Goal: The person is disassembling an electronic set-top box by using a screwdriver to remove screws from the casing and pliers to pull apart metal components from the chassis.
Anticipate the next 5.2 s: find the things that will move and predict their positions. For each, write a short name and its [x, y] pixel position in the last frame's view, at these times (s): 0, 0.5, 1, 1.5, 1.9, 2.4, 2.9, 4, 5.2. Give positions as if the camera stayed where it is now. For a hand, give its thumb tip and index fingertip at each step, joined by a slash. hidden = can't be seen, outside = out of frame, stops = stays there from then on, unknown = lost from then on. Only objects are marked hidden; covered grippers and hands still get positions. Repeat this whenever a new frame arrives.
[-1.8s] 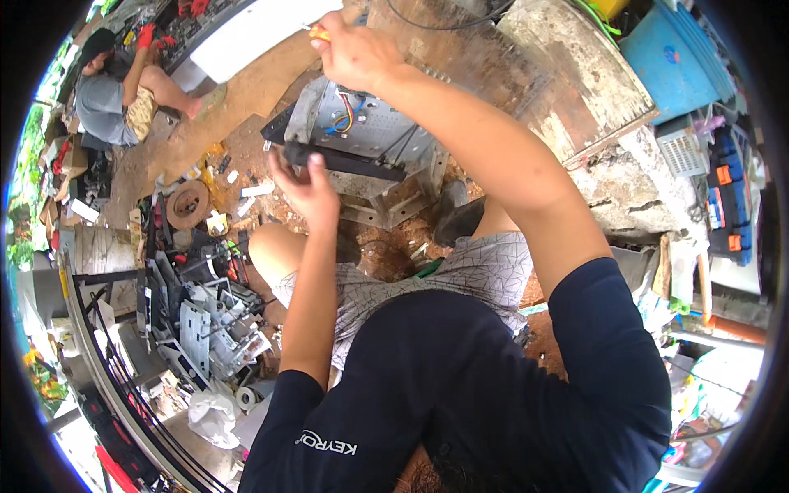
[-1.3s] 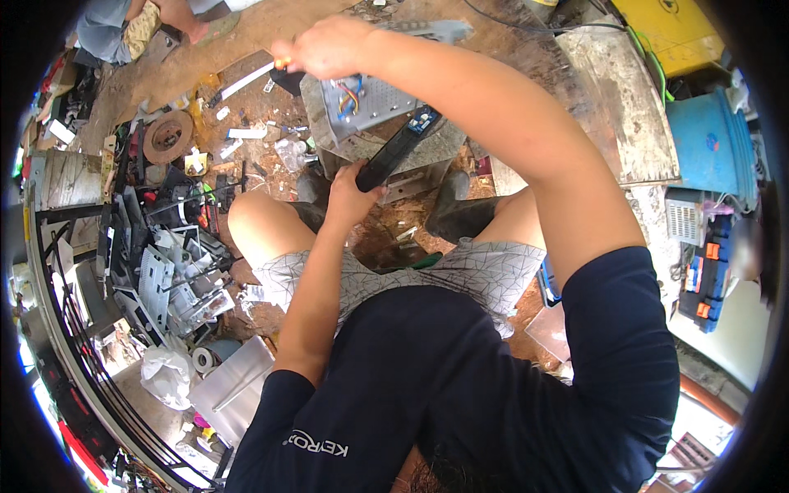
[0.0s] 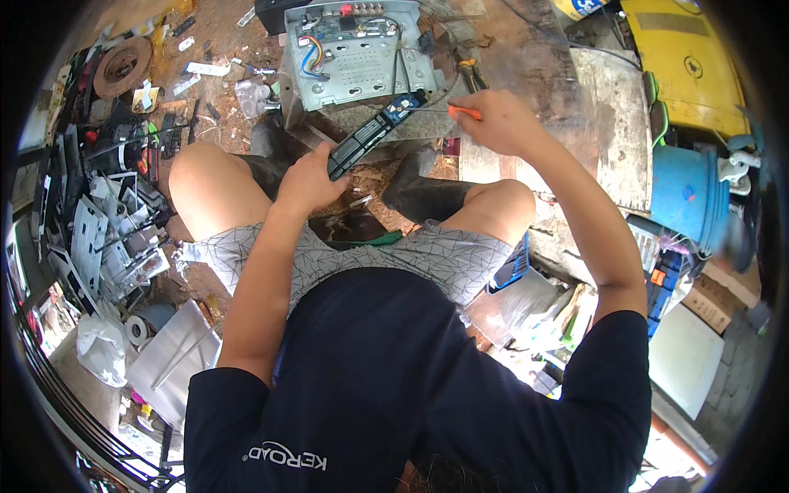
orange-handled screwdriver: [459, 111] [445, 105] [427, 101] [423, 99] [422, 94] hidden hidden [419, 91] [496, 93]
left hand: [346, 178]/[331, 149] [350, 171]/[335, 145] [355, 180]/[339, 152] [355, 181]/[339, 149] [352, 177]/[336, 147] [353, 179]/[334, 149] [354, 175]/[335, 148] [351, 176]/[334, 145] [350, 162]/[338, 157]
right hand: [458, 115]/[456, 108] [444, 106]/[446, 104] [445, 108]/[452, 111] [428, 104]/[428, 94] [423, 96]/[445, 100] [433, 101]/[442, 100] [423, 96]/[411, 73] [414, 94]/[399, 64] [510, 102]/[508, 89]

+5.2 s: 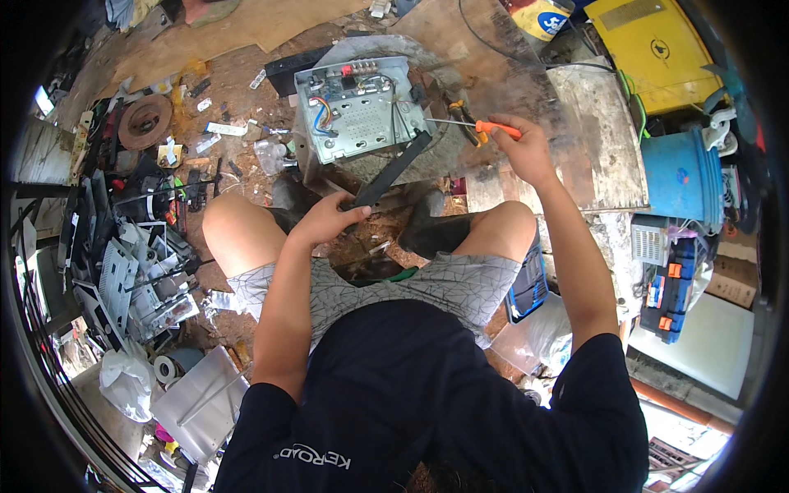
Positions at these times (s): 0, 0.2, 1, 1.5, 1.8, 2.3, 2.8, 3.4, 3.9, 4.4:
black plastic front panel: [391, 171] [381, 172] [378, 173] [376, 171] [376, 172] [376, 174] [377, 174] [395, 207] [373, 165] [218, 249]
orange-handled screwdriver: [481, 126] [471, 133] [443, 130] [432, 133] [444, 136] [446, 138] [444, 148] [463, 165] [482, 185] [469, 190]
left hand: [364, 205]/[353, 203] [351, 218]/[339, 186] [342, 217]/[337, 186] [339, 216]/[335, 185] [337, 215]/[334, 186] [339, 214]/[335, 184] [339, 214]/[334, 187] [364, 233]/[357, 224] [325, 207]/[309, 169] [233, 265]/[225, 269]
right hand: [493, 131]/[491, 120] [486, 139]/[479, 125] [444, 133]/[454, 129] [447, 141]/[452, 134] [453, 149]/[461, 144] [455, 143]/[454, 137] [454, 154]/[453, 150] [450, 162]/[456, 154] [471, 183]/[469, 181] [459, 191]/[456, 188]

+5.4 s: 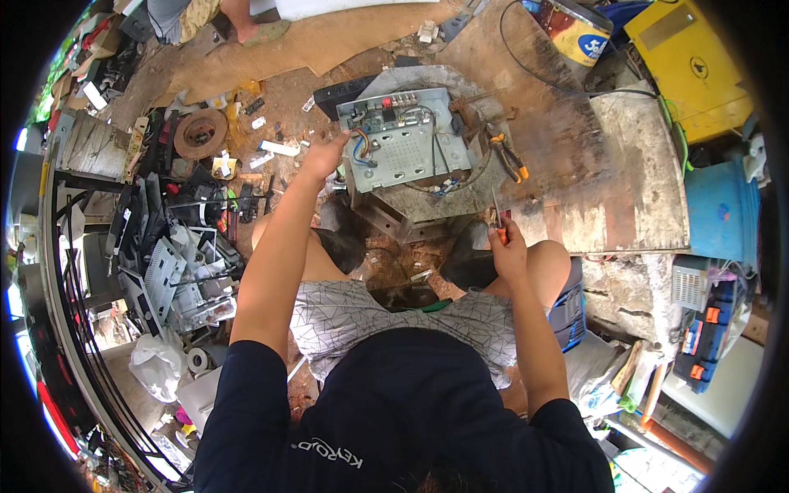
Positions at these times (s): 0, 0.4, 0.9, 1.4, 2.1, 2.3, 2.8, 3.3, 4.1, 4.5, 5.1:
grey metal set-top box chassis: [402, 138] [400, 140] [398, 140] [404, 141] [443, 168] [478, 193] [475, 175] stops
orange-handled screwdriver: [501, 228] [499, 225] [499, 225] [501, 223] [514, 225] [544, 224] [563, 191] [582, 194] [533, 157] [523, 156] [524, 154]
left hand: [346, 130]/[326, 133] [338, 122]/[335, 134] [350, 116]/[331, 129] [326, 100]/[331, 112] [330, 119]/[330, 105] [370, 135]/[363, 114] [401, 156]/[398, 129] [426, 173]/[420, 139] [435, 187]/[438, 154] stops
right hand: [490, 229]/[500, 216] [488, 225]/[498, 214] [487, 224]/[495, 213] [489, 222]/[498, 211] [504, 224]/[511, 214] [531, 220]/[534, 208] [549, 187]/[551, 179] [575, 208]/[575, 183] [548, 166]/[536, 153] [539, 164]/[524, 151] [540, 161]/[525, 150]

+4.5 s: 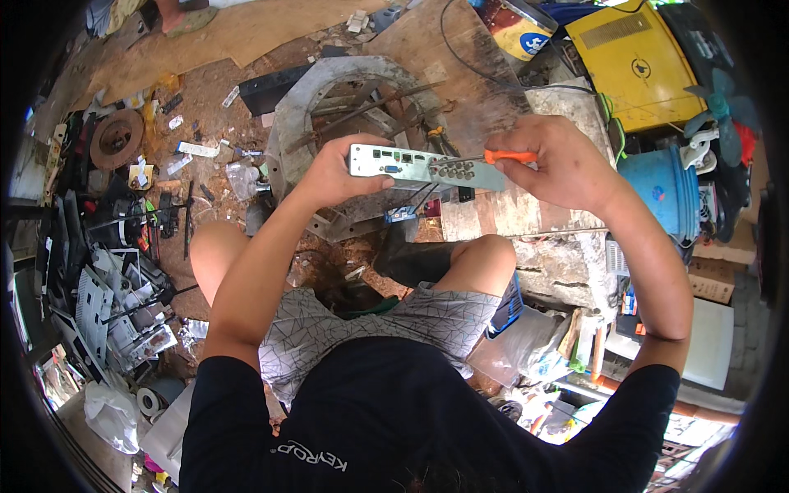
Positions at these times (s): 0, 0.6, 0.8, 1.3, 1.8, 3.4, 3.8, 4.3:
orange-handled screwdriver: [493, 157] [494, 154] [494, 153] [487, 158] [469, 160] [467, 157] [475, 152] [459, 157]
right hand: [510, 164]/[493, 151] [511, 161]/[494, 150] [511, 161]/[496, 151] [501, 163]/[489, 149] [485, 157]/[500, 164] [489, 151]/[498, 152] [483, 146]/[478, 140] [495, 150]/[487, 139]

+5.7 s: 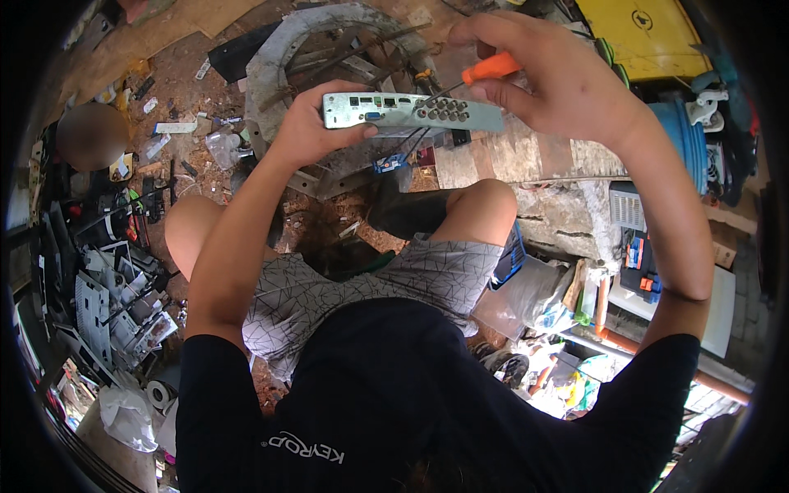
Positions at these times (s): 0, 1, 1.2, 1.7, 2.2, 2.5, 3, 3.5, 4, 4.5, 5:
orange-handled screwdriver: [476, 73] [472, 66] [473, 10] [351, 17] [315, 23] [305, 45] [292, 40] stops
black and orange pliers: [429, 81] [429, 81] [429, 81] [429, 81] [429, 81] [429, 81] [429, 81] [487, 61] [464, 206] [507, 216] [489, 206]
left hand: [373, 134]/[368, 95] [372, 134]/[368, 96] [374, 133]/[368, 95] [376, 139]/[370, 100] [379, 142]/[374, 100] [376, 141]/[372, 102] [366, 154]/[368, 105] [364, 144]/[361, 101] [362, 138]/[355, 99] [366, 130]/[358, 96] [366, 131]/[360, 94]
right hand: [482, 72]/[460, 38] [493, 71]/[464, 39] [495, 38]/[476, 9] [368, 18]/[361, 7] [320, 25]/[314, 21] [314, 47]/[304, 36] [437, 88]/[451, 65] [496, 87]/[498, 79] [466, 219]/[449, 193] [483, 219]/[466, 184] [456, 231]/[453, 193]

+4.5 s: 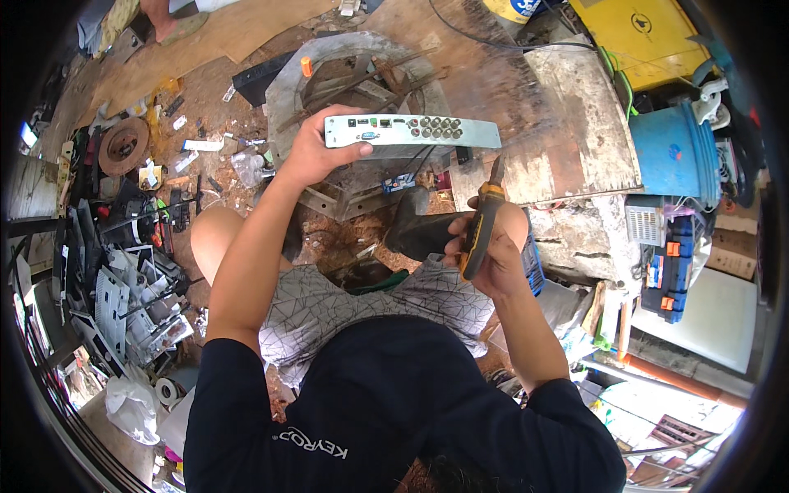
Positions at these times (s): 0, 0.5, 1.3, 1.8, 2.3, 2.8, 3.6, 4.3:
black and orange pliers: [485, 216] [473, 210] [464, 182] [452, 178] [457, 154] [429, 158] [418, 162] [417, 155]
right hand: [482, 232]/[467, 199] [458, 245]/[456, 209] [484, 194]/[490, 150] [469, 188]/[493, 178] [482, 193]/[481, 180] [454, 197]/[466, 178] [433, 208]/[450, 172] [469, 187]/[465, 139]

